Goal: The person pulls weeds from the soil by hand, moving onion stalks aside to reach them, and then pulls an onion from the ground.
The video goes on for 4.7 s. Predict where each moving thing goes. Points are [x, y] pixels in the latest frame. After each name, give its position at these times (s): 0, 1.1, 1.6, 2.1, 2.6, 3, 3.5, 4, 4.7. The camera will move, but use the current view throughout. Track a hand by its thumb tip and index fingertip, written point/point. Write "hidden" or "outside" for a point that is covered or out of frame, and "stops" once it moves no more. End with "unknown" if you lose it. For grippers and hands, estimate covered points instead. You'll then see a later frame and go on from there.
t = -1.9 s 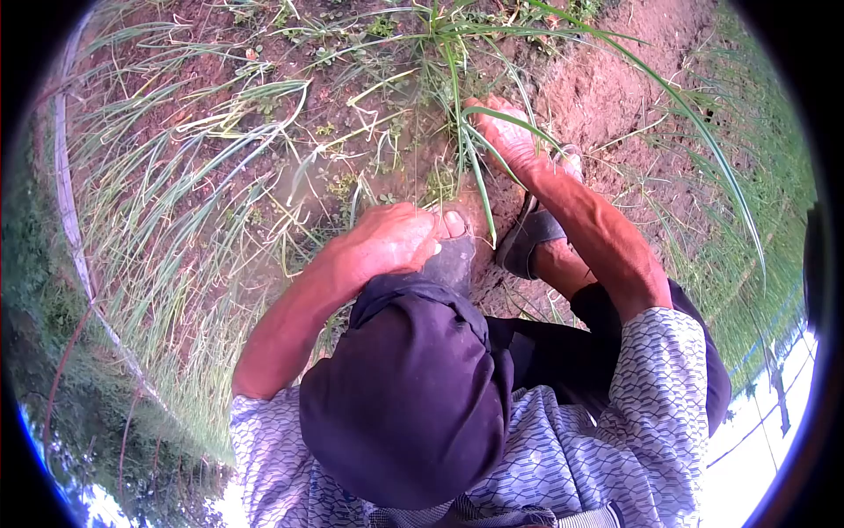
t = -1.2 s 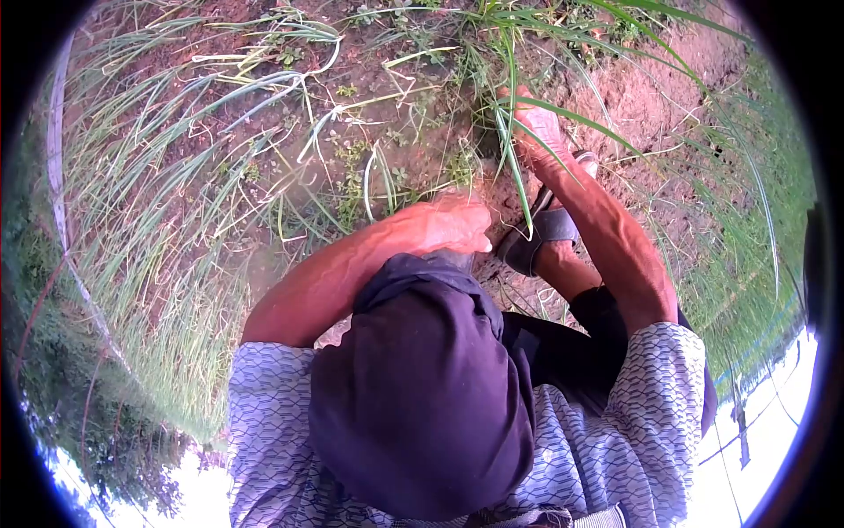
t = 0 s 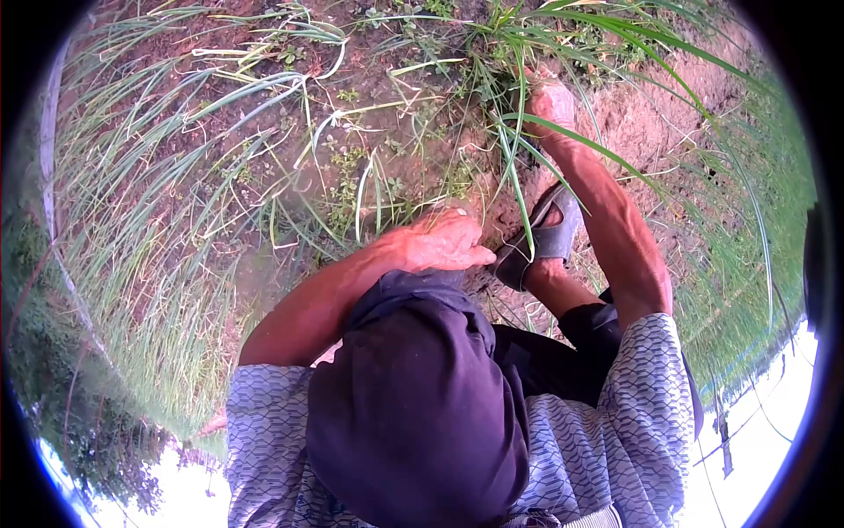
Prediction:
long-bladed grass weed clump: [527, 26] [525, 24] [529, 22] [534, 21] [548, 16] [561, 14] [559, 12] outside outside
left hand: [487, 261]/[455, 249] [491, 256]/[461, 248] [494, 255]/[461, 248] [494, 251]/[462, 242] [499, 248]/[462, 242] [496, 246]/[463, 245] [497, 245]/[465, 242] [497, 243]/[464, 241] [485, 252]/[465, 244]
right hand: [517, 97]/[513, 66] [507, 70]/[505, 57] [476, 60]/[459, 35] [484, 61]/[497, 44] [486, 74]/[476, 54] [519, 28]/[518, 25] [499, 27]/[504, 31] [499, 25]/[514, 25] [506, 13]/[521, 19]

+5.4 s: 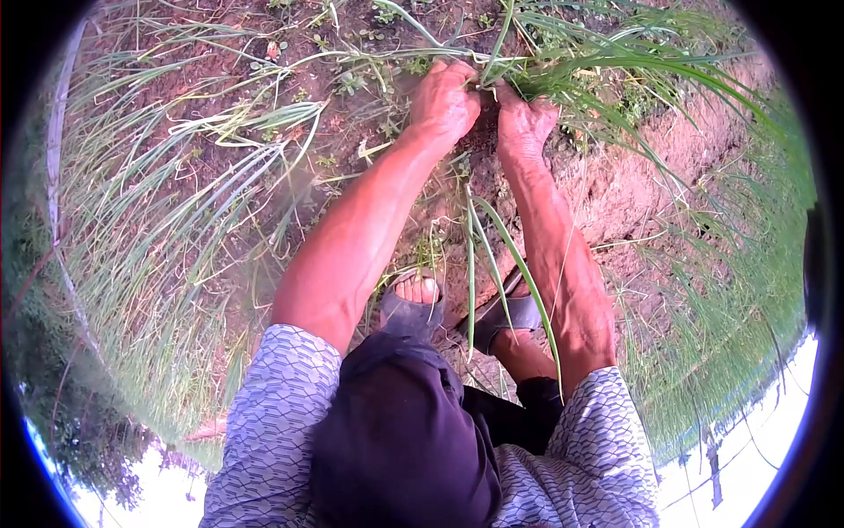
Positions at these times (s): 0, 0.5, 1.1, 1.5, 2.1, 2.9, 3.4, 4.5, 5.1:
long-bladed grass weed clump: [564, 71] [556, 98] [565, 53] [569, 54] [567, 57] [569, 74] [555, 84] [709, 97] [652, 117]
left hand: [473, 96]/[470, 80] [475, 97]/[472, 82] [476, 90]/[467, 79] [481, 92]/[471, 81] [479, 95]/[468, 85] [479, 90]/[471, 86] [473, 93]/[472, 84] [482, 105]/[483, 91] [615, 284]/[616, 147]
right hand: [499, 76]/[504, 72] [504, 82]/[522, 78] [501, 63]/[507, 80] [500, 74]/[505, 82] [503, 79]/[505, 80] [500, 76]/[499, 82] [502, 75]/[508, 74] [669, 99]/[641, 76] [566, 205]/[542, 163]

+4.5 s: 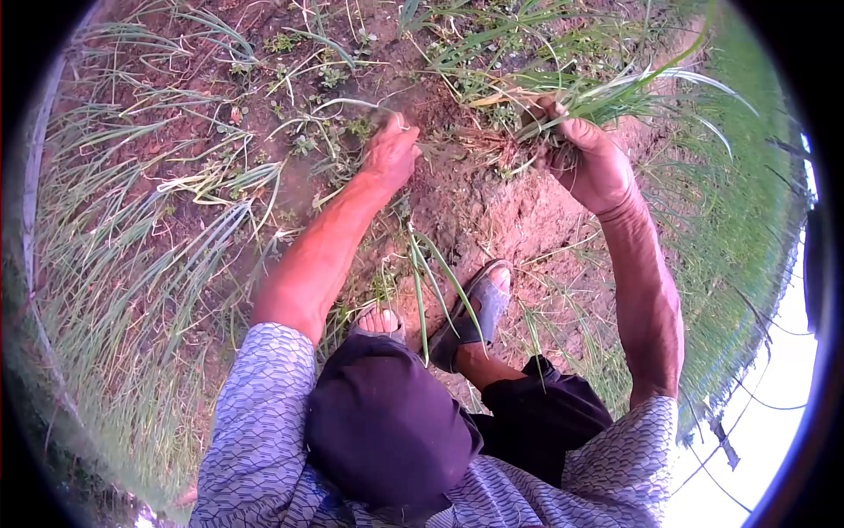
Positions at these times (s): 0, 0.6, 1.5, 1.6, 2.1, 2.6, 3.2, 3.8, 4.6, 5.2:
long-bladed grass weed clump: [593, 106] [506, 145] hidden hidden hidden hidden hidden hidden hidden hidden
left hand: [415, 153]/[415, 141] [507, 265]/[494, 171] unknown
right hand: [556, 119]/[533, 106] [454, 217]/[443, 194] [565, 217]/[563, 214] [560, 190]/[556, 184] [552, 132]/[548, 110] [562, 124]/[557, 104] [552, 108]/[550, 99] [532, 138]/[533, 128] [535, 140]/[533, 130] [514, 132]/[517, 123]

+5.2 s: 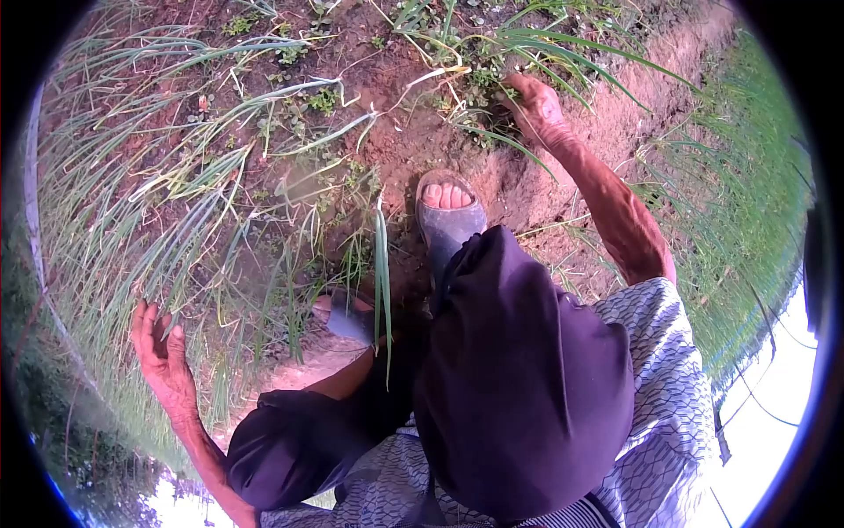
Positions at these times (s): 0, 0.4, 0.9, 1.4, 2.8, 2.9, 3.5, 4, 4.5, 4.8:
small leafy weeds: [491, 82] [486, 100] [482, 105] [482, 83] [491, 77] [488, 77] [497, 82] [484, 76] [478, 72] [479, 67]
right hand: [500, 96]/[504, 86] [498, 126]/[495, 112] [486, 138]/[480, 125] [470, 126]/[482, 105] [501, 87]/[500, 64] [495, 87]/[491, 64] [498, 87]/[503, 75] [494, 83]/[490, 71] [477, 86]/[478, 70] [479, 75]/[480, 61]

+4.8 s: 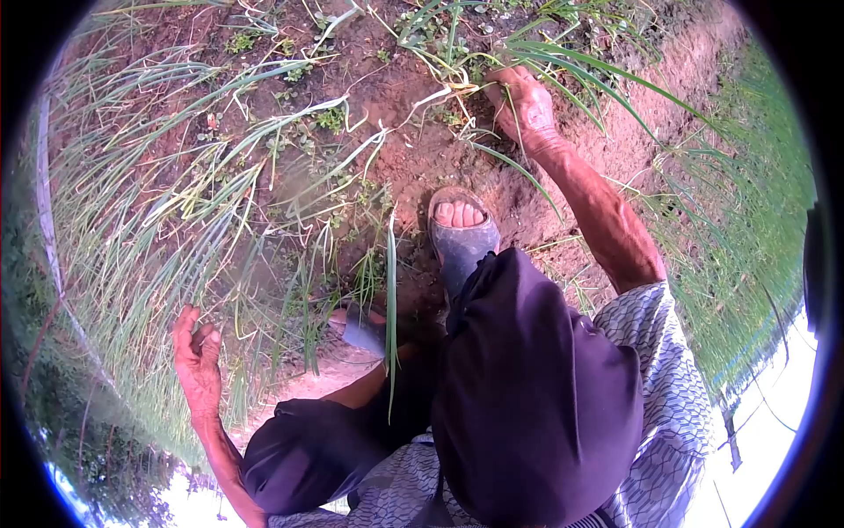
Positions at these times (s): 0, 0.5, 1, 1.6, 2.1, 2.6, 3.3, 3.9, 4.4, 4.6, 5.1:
right hand: [489, 87]/[490, 73] [478, 80]/[475, 74] [498, 109]/[499, 97] [460, 68]/[461, 56] [458, 58]/[458, 16] [444, 22]/[432, 11] [427, 23]/[422, 18] [428, 7]/outside [413, 25]/[409, 3] [409, 29]/[405, 9] outside

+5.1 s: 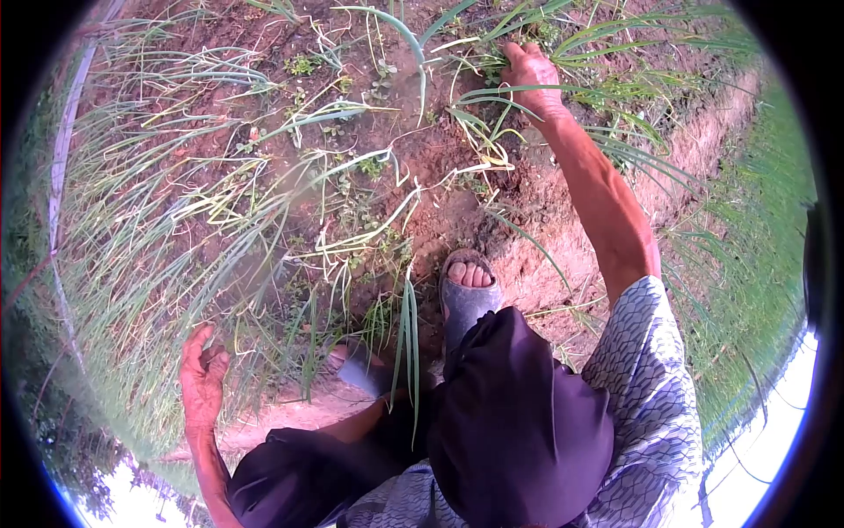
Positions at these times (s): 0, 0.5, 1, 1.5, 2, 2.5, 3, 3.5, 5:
green onion plant: [609, 148] [609, 148] [609, 148] [609, 148] [609, 148] [609, 148] [572, 139] [557, 132] [565, 144]
left hand: [224, 357]/[211, 330] [228, 349]/[216, 318] [227, 348]/[214, 316] [227, 347]/[214, 315] [228, 346]/[216, 315] [230, 352]/[216, 322] [237, 344]/[220, 315] [241, 336]/[229, 300] [233, 346]/[219, 314]
right hand: [509, 67]/[509, 59] [508, 62]/[513, 61] [500, 85]/[499, 78] [520, 99]/[527, 92] [479, 114]/[482, 94] [507, 86]/[519, 78] [527, 154]/[523, 140] [568, 140]/[546, 109] [458, 189]/[457, 184]

